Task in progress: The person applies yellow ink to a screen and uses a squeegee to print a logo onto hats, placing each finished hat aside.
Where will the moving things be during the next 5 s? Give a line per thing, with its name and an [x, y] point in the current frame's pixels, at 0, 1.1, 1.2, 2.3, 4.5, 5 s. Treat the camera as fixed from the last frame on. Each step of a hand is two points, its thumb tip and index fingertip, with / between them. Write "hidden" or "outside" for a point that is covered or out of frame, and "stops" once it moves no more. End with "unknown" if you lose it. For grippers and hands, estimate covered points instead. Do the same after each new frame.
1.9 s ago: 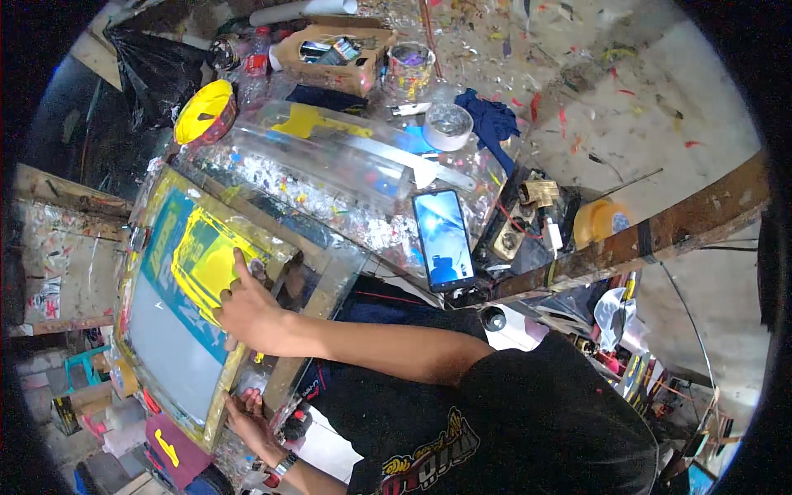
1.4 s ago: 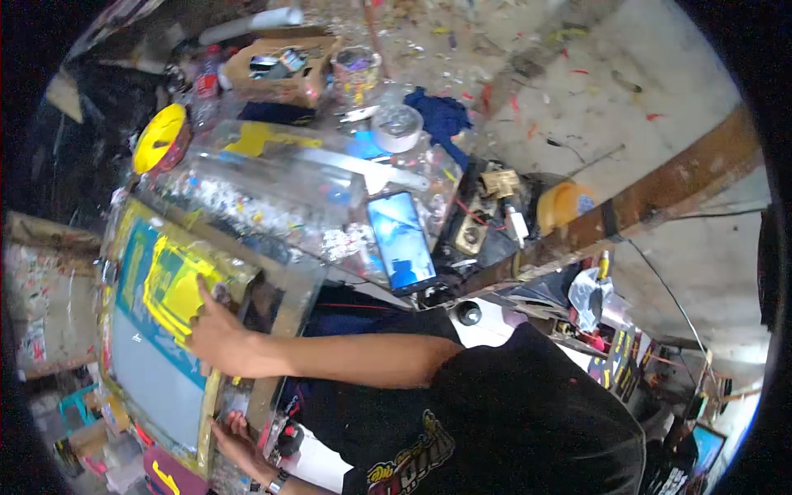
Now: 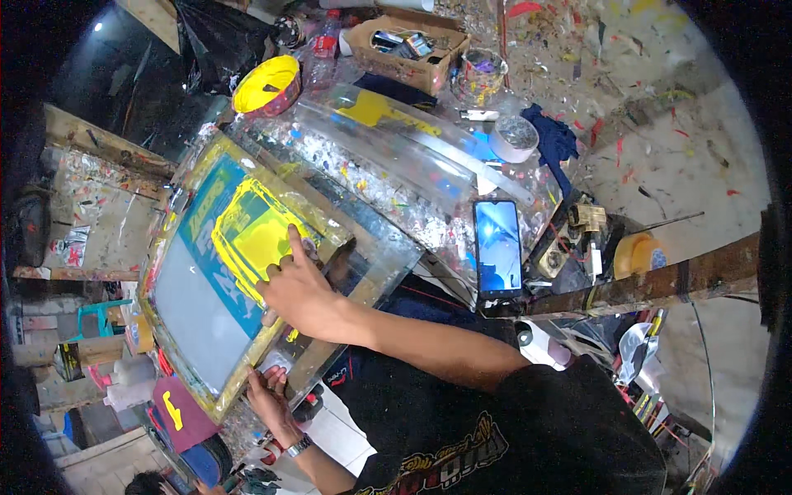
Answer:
wooden screen printing frame: [233, 272] [233, 271] [233, 273] [220, 284] hidden [103, 304]
small squeegee: [287, 282] [288, 289] [286, 291] [272, 260] hidden hidden
maroon hat panel: hidden hidden hidden hidden [261, 254] [248, 268]
left hand: [246, 368]/[262, 369] [252, 371]/[263, 370] [253, 371]/[264, 370] [291, 355]/[237, 353] [300, 316]/[273, 292] [167, 369]/[161, 347]
right hand: [287, 299]/[274, 286] [290, 296]/[277, 286] [290, 297]/[277, 287] [282, 258]/[272, 253] unknown

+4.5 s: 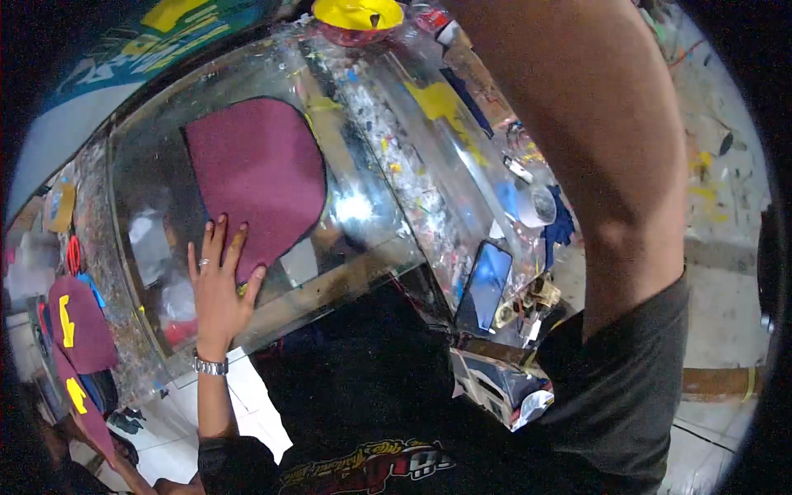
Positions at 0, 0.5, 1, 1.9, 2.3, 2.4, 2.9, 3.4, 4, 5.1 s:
wooden screen printing frame: hidden [45, 147] [179, 171] [204, 168] [178, 183] [189, 178] [172, 190] [187, 173] [198, 170] [172, 190]
small squeegee: hidden hidden [270, 221] [270, 221] [270, 221] [270, 221] [270, 221] [270, 221] [270, 221] [243, 198]
black smartphone: [484, 288] [484, 288] [489, 289] [509, 321] [511, 429] [524, 440] [480, 440] [475, 330] [489, 282] [487, 285]
left hand: [260, 268]/[241, 227] [88, 284]/[87, 246] [178, 303]/[176, 300] [172, 303]/[181, 313] [173, 305]/[174, 300] [176, 302]/[176, 297] [182, 304]/[177, 302] [174, 303]/[182, 303] [168, 308]/[181, 303] [181, 310]/[179, 305]

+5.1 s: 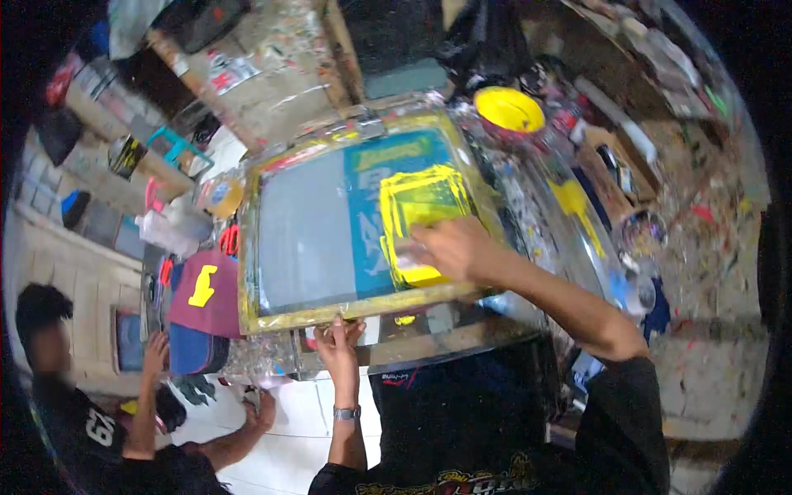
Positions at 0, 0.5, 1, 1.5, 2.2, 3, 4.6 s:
wooden screen printing frame: [355, 225] [363, 222] [366, 222] [320, 131] [304, 89] [307, 91] [321, 97]
small squeegee: [427, 249] [421, 181] [415, 267] hidden hidden hidden hidden
maroon hat panel: hidden hidden hidden [502, 248] [502, 248] [357, 306] [194, 313]
left hand: [337, 320]/[330, 317] [346, 323]/[347, 327] [317, 318]/[326, 320] [297, 230]/[289, 221] [350, 272]/[337, 265] [305, 332]/[298, 328] [422, 311]/[417, 278]
right hand: [420, 258]/[416, 248] [415, 191]/[414, 175] [400, 289]/[414, 262] [295, 95]/[325, 64] [279, 25]/outside outside outside

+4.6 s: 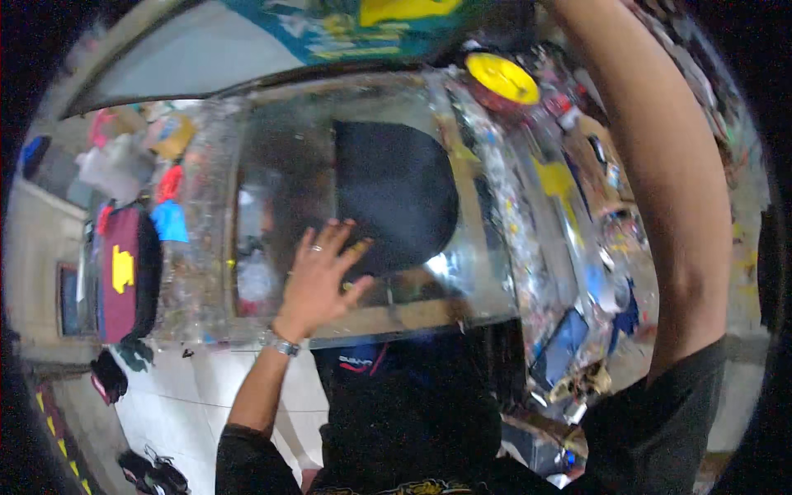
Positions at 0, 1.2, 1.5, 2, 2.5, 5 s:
wooden screen printing frame: [291, 31] [303, 174] [316, 169] [311, 167] [335, 172] [255, 9]
small squeegee: hidden [380, 155] [383, 137] [379, 159] [375, 242] hidden
black hat panel: [394, 198] hidden hidden hidden hidden [135, 262]
left hand: [370, 280]/[366, 241] [290, 286]/[288, 296] [317, 315]/[297, 310] [289, 301]/[264, 250] [279, 282]/[261, 258] [111, 266]/[70, 289]
right hand: outside [384, 170]/[379, 164] [384, 144]/[394, 129] [371, 165]/[387, 153] [364, 253]/[375, 233] outside

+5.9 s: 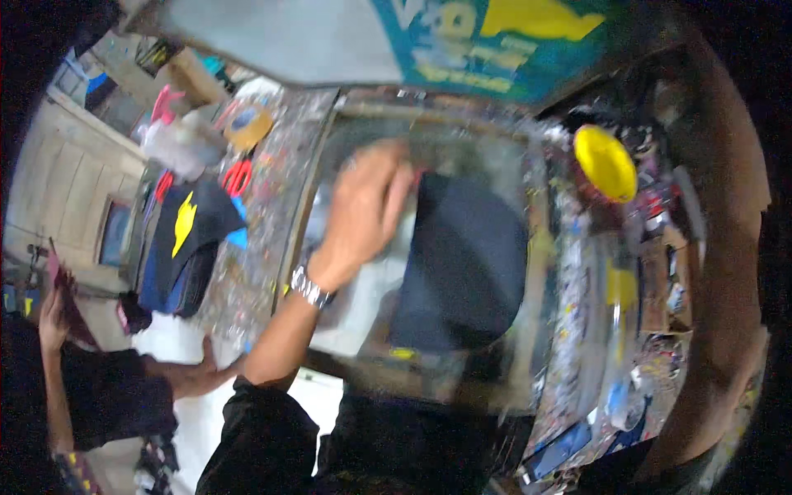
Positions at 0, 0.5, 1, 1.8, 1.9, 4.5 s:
wooden screen printing frame: [354, 14] [363, 17] [311, 99] [374, 217] [374, 217] hidden
small squeegee: hidden hidden [549, 31] [453, 252] [456, 242] hidden
black hat panel: [460, 262] [463, 264] [445, 304] hidden hidden [187, 225]
left hand: [414, 188]/[408, 159] [427, 350]/[429, 306] [410, 344]/[388, 277] [339, 359]/[331, 357] [338, 367]/[324, 358] [417, 351]/[424, 306]

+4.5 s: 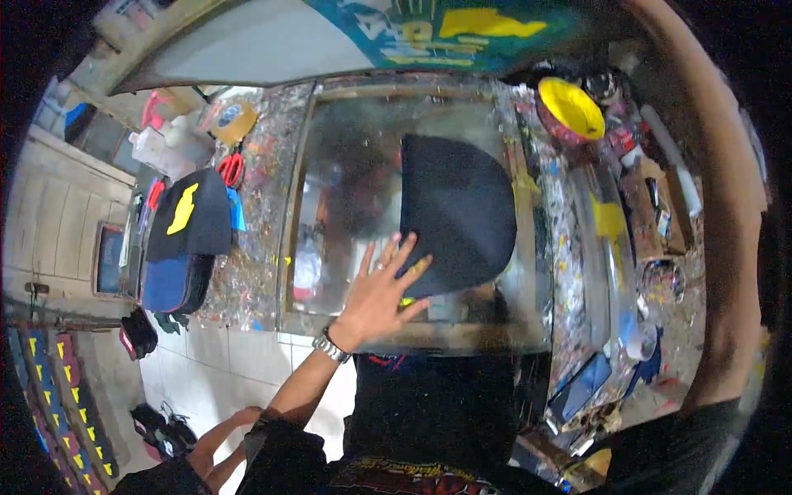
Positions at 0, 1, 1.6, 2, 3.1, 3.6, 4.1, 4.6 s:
wooden screen printing frame: hidden [379, 176] [385, 183] [384, 174] hidden [357, 17] [401, 59] [376, 181]
small squeegee: hidden [467, 243] [463, 192] [460, 260] hidden hidden hidden [457, 248]
black hat panel: [455, 217] hidden hidden hidden [167, 244] [180, 238] stops
left hand: [427, 299]/[429, 253] [348, 276]/[349, 283] [347, 289]/[342, 291] [336, 278]/[334, 280] [137, 292]/[131, 298] [430, 302]/[435, 263] [393, 263]/[375, 216] [341, 282]/[349, 294]

